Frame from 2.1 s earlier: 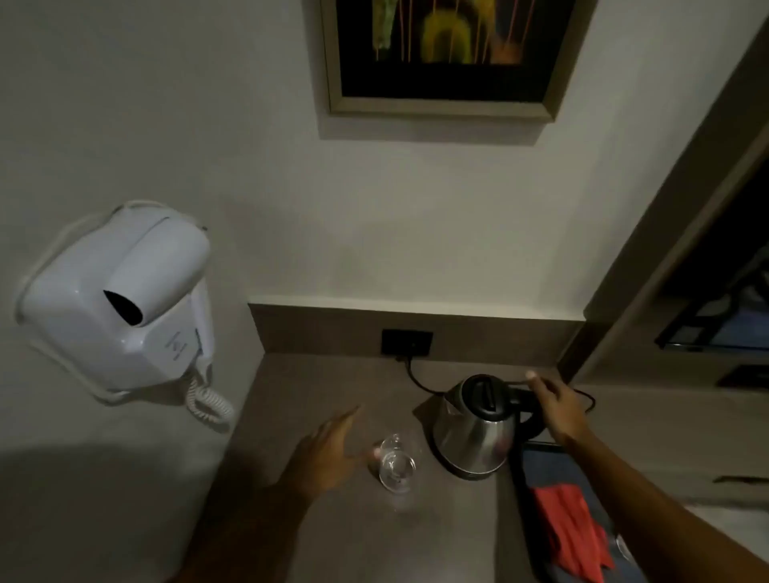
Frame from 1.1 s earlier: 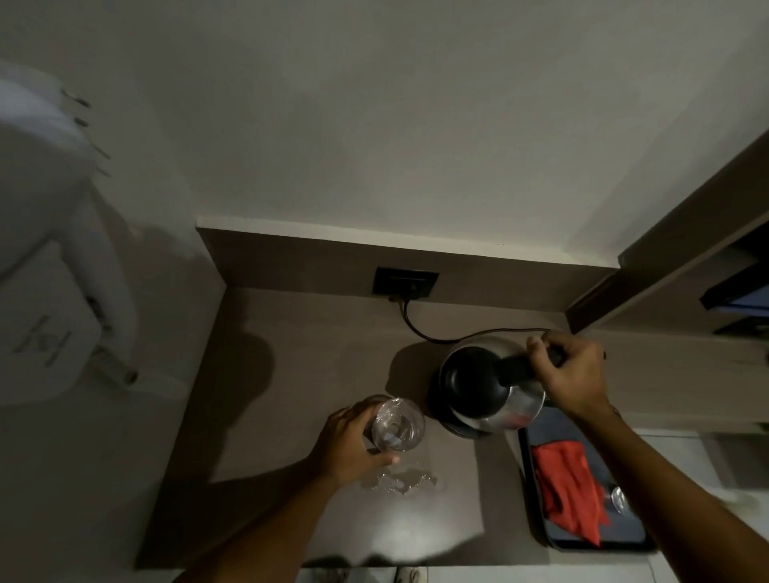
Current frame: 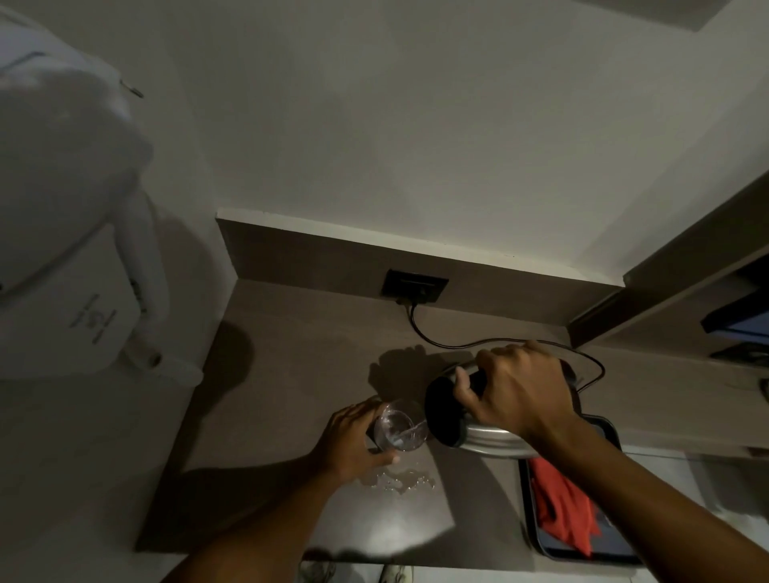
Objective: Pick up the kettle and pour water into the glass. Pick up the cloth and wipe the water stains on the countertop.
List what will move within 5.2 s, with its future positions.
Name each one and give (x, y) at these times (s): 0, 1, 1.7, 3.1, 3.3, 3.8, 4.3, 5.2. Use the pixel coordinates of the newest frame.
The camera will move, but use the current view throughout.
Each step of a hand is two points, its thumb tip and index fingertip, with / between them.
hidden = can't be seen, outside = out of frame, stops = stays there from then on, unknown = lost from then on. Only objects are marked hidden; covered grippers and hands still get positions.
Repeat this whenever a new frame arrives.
stainless steel electric kettle: (495, 411) (518, 406) (522, 414) (500, 417) (487, 416) (489, 390) stops
red cloth: (564, 506) (564, 506) (564, 506) (564, 506) (564, 506) (564, 506) (564, 506) (555, 473)
right hand: (458, 363)/(490, 384) (450, 338)/(501, 364) (443, 340)/(495, 365) (461, 345)/(498, 376) (510, 350)/(512, 381) (566, 368)/(555, 386) (578, 374)/(555, 389) (553, 509)/(564, 465)

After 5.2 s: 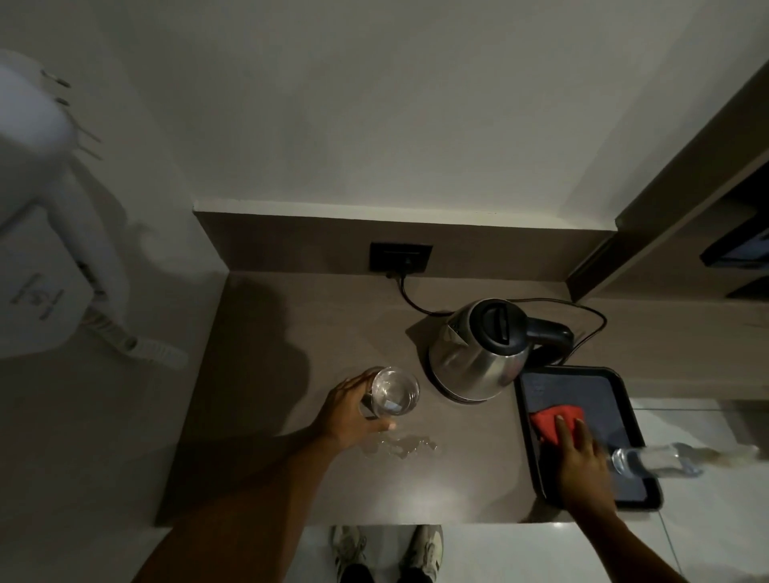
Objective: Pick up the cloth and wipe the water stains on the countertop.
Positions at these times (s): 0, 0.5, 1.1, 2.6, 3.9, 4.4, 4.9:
red cloth: (558, 426) (459, 441) (390, 451) (332, 444) (405, 450) (395, 450) (400, 460)
left hand: (395, 428)/(384, 372) (314, 420)/(307, 398) (303, 444)/(296, 402) (297, 441)/(299, 399) (304, 439)/(293, 399) stops
right hand: (558, 461)/(566, 417) (453, 491)/(468, 442) (378, 487)/(399, 456) (325, 488)/(335, 442) (418, 495)/(415, 447) (379, 487)/(399, 452) (415, 512)/(403, 458)

